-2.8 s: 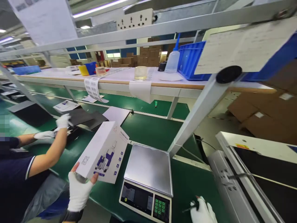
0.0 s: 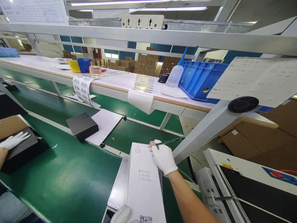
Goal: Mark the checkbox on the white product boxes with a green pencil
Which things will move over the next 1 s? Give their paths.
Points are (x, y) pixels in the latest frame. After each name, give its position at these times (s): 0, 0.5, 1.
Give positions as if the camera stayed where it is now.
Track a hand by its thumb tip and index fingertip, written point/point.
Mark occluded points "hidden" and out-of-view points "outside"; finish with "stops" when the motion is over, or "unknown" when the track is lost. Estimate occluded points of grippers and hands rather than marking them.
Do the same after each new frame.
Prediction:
green pencil: (166, 142) (168, 142) (189, 149)
right hand: (151, 140)/(150, 147) (153, 141)/(152, 148) (164, 137)/(161, 142)

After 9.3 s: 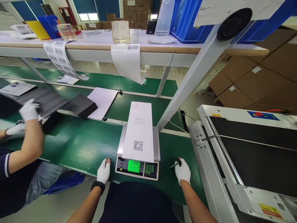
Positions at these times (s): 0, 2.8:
green pencil: (174, 165) (175, 103)
left hand: (109, 158)/(110, 159) (128, 138)/(128, 126)
right hand: (178, 160)/(177, 157) (155, 98)/(154, 104)

